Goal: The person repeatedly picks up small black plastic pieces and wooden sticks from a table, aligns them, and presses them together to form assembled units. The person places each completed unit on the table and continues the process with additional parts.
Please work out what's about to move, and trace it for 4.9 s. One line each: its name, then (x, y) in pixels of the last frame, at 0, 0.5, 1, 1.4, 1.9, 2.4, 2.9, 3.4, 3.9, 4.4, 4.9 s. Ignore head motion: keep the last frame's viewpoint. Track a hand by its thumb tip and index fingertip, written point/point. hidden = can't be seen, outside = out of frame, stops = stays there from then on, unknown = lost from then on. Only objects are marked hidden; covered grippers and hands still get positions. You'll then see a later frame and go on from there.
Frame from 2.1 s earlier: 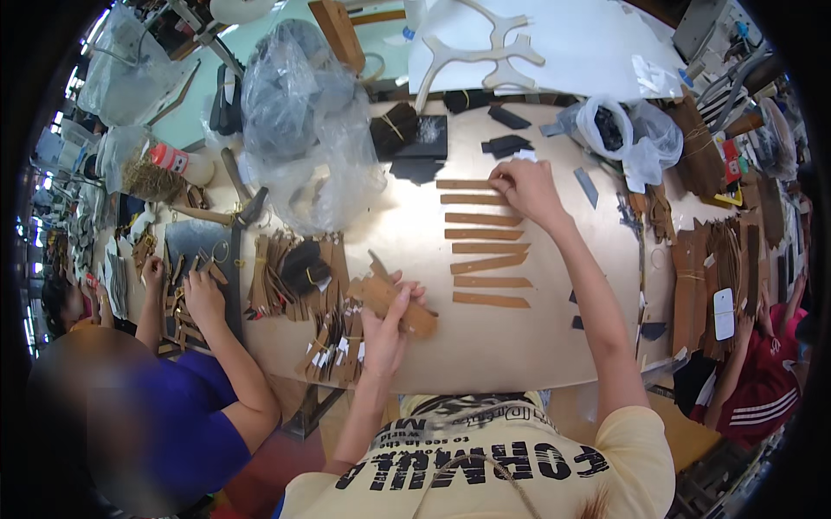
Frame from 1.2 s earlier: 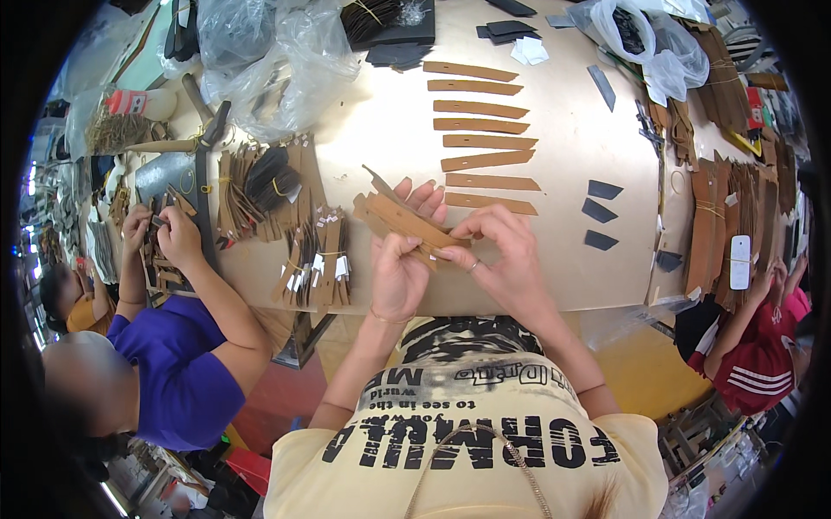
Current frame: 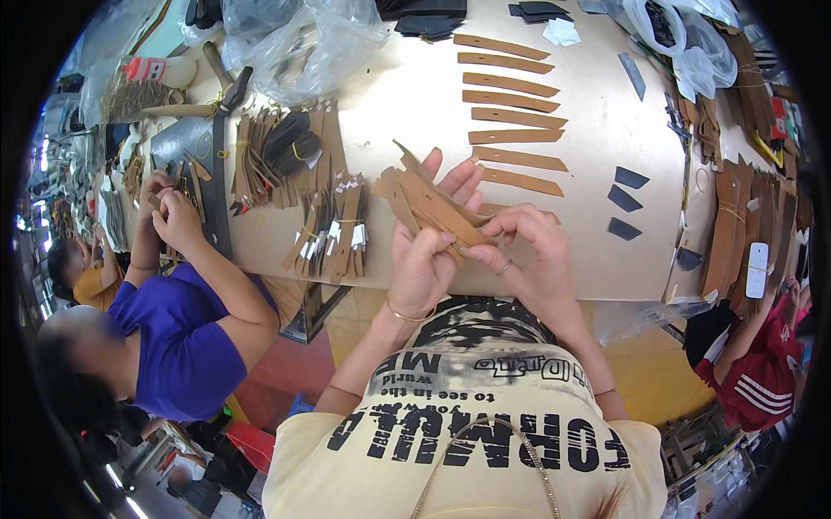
bunch of tan leather strips: (426, 202) (341, 207) (449, 210) (459, 209) (438, 224) (350, 195) (356, 175) (379, 174) (429, 178) (412, 210) (322, 212)
tan leather strip: (448, 214) (496, 241) (517, 235) (512, 236) stops
tan leather strip: hidden hidden hidden (476, 223) (493, 155) (509, 80) (504, 42) (503, 34) (512, 31) stops
tan leather strip: hidden hidden hidden hidden hidden hidden hidden hidden (448, 181) (498, 208) (480, 280)
left hand: (449, 231)/(433, 151) (361, 216)/(332, 164) (464, 243)/(456, 162) (489, 257)/(477, 163) (448, 227)/(433, 176) (365, 197)/(340, 147) (375, 176)/(355, 135) (391, 175)/(371, 132) (440, 191)/(431, 127) (430, 232)/(435, 171) (345, 235)/(328, 175)
right hand: (468, 259)/(486, 236) (520, 250)/(531, 242) (555, 246)/(566, 237) (495, 256)/(507, 238) (513, 282)/(518, 272) (525, 104)/(520, 85) (530, 43)/(527, 40) (534, 30)/(530, 26) (488, 199)/(481, 190) (529, 217)/(533, 209) (512, 293)/(508, 283)

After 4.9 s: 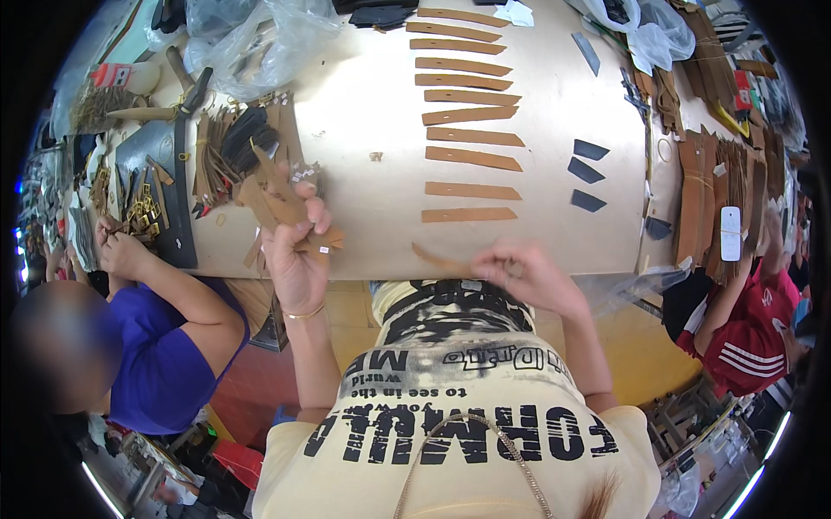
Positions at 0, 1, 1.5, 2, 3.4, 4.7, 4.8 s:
bunch of tan leather strips: (279, 201) (381, 205) (402, 216) (394, 222) (377, 174) (359, 168) (348, 172)
tan leather strip: (444, 262) (464, 232) (476, 238) stops
tan leather strip: hidden hidden (435, 198) (441, 223) hidden (467, 257) (467, 257)
tan leather strip: hidden hidden hidden hidden (400, 182) (363, 106) (363, 106)
left hand: (302, 223)/(284, 165) (376, 195)/(393, 158) (415, 214)/(436, 178) (438, 238)/(440, 207) (362, 166)/(404, 131) (378, 161)/(365, 132) (370, 165)/(348, 136)
right hand: (478, 273)/(473, 263) (470, 260)/(468, 236) (441, 235)/(442, 225) (470, 235)/(483, 223) (451, 206)/(456, 194) (425, 114)/(405, 141) (414, 129)/(402, 140)

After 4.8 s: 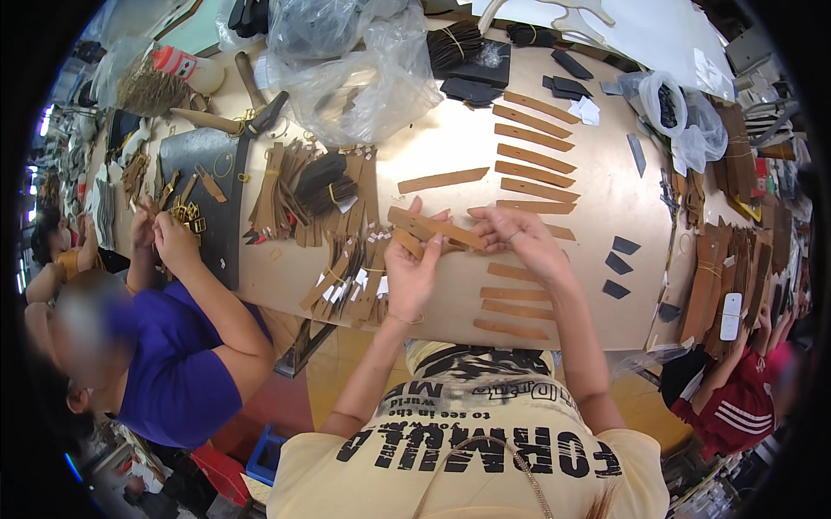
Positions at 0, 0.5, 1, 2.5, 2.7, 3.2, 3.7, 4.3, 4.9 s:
bunch of tan leather strips: (415, 236) (370, 240) (391, 255) hidden hidden hidden hidden hidden hidden
tan leather strip: (441, 228) (429, 209) (443, 209) stops
tan leather strip: hidden hidden (404, 229) (438, 248) stops
tan leather strip: hidden hidden hidden (409, 168) (431, 161) (446, 160) stops
left hand: (439, 235)/(419, 200) (380, 234)/(364, 206) (400, 234)/(392, 202) (409, 163)/(389, 137) (418, 160)/(394, 133) (453, 220)/(456, 196) (531, 329)/(537, 278) (526, 342)/(525, 285) (623, 494)/(642, 504)
right hand: (488, 212)/(470, 216) (465, 213)/(463, 204) (444, 257)/(438, 249) (452, 170)/(450, 168) (463, 161)/(462, 157) (521, 173)/(526, 164) (662, 295)/(664, 291) (633, 280)/(636, 274) (614, 258)/(618, 250)

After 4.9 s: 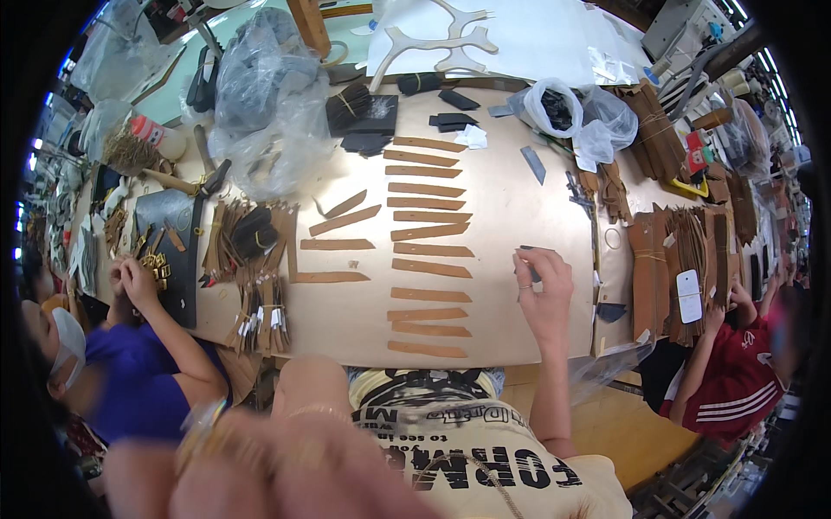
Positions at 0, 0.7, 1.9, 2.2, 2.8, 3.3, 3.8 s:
small thin black strip: hidden hidden (541, 213) (556, 201) stops
left hand: (443, 466)/(471, 484) (353, 318)/(362, 314) (508, 227)/(512, 207) (536, 227)/(534, 219) (531, 226)/(527, 225) (519, 215)/(522, 208) (522, 222)/(529, 217)
right hand: (520, 265)/(522, 257) (540, 128)/(542, 129) (548, 212)/(557, 199) (562, 227)/(560, 214) (549, 225)/(548, 223) (548, 225)/(553, 218) (538, 226)/(539, 223)

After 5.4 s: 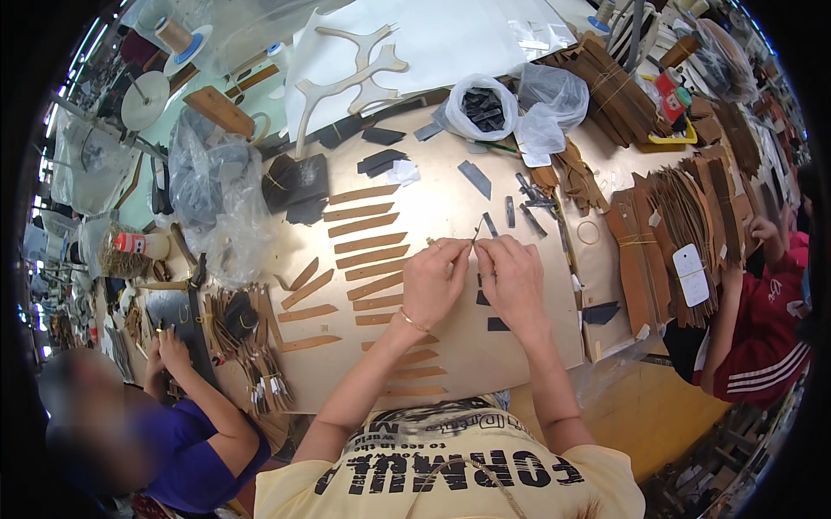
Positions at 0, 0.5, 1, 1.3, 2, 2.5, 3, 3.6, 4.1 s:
small thin black strip: (476, 231) (425, 215) (473, 231) (475, 233) (468, 246) (469, 246) (466, 246) (471, 245) (417, 212)
left hand: (463, 250)/(467, 241) (413, 230)/(414, 225) (458, 251)/(463, 242) (459, 250)/(465, 240) (459, 252)/(463, 245) (461, 251)/(464, 245) (457, 251)/(461, 246) (463, 252)/(466, 247) (413, 220)/(413, 218)
right hand: (481, 252)/(482, 247) (509, 242)/(510, 239) (473, 254)/(474, 245) (476, 251)/(477, 246) (477, 254)/(477, 249) (478, 253)/(477, 251) (475, 253)/(475, 248) (478, 255)/(478, 250) (498, 254)/(499, 254)

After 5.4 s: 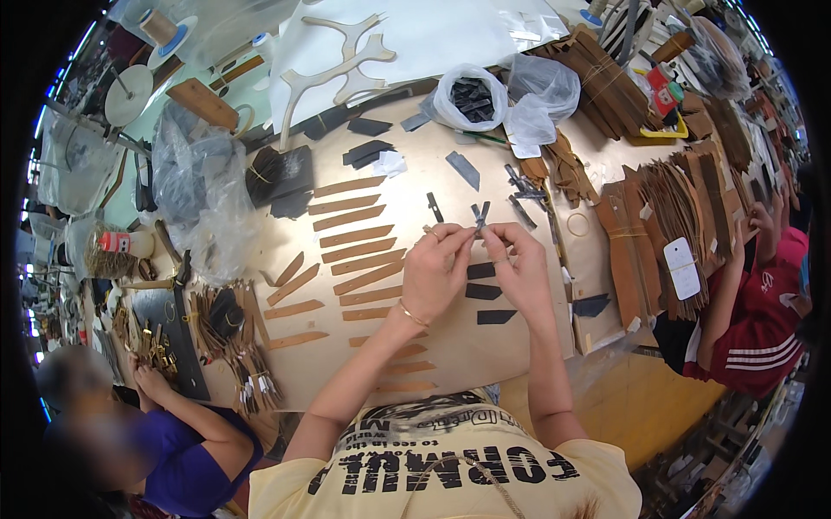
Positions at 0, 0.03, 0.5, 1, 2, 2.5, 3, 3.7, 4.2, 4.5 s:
small thin black strip: (476, 217) (477, 217) (474, 215) (471, 220) (470, 221) (471, 229) (466, 229) (453, 240) hidden hidden
small thin black strip: hidden hidden hidden hidden hidden hidden hidden (481, 238) (502, 210) (503, 208)
left hand: (467, 242)/(472, 229) (465, 241)/(469, 228) (459, 244)/(465, 230) (459, 242)/(464, 233) (461, 245)/(466, 235) (462, 244)/(466, 235) (461, 241)/(463, 235) (443, 232)/(440, 224) (493, 244)/(493, 231) (502, 238)/(501, 227)
right hand: (487, 235)/(485, 235) (484, 237)/(482, 236) (476, 243)/(477, 235) (477, 244)/(478, 241) (480, 245)/(478, 239) (482, 244)/(479, 239) (476, 244)/(478, 241) (491, 244)/(500, 241) (514, 231)/(514, 226) (515, 238)/(509, 228)

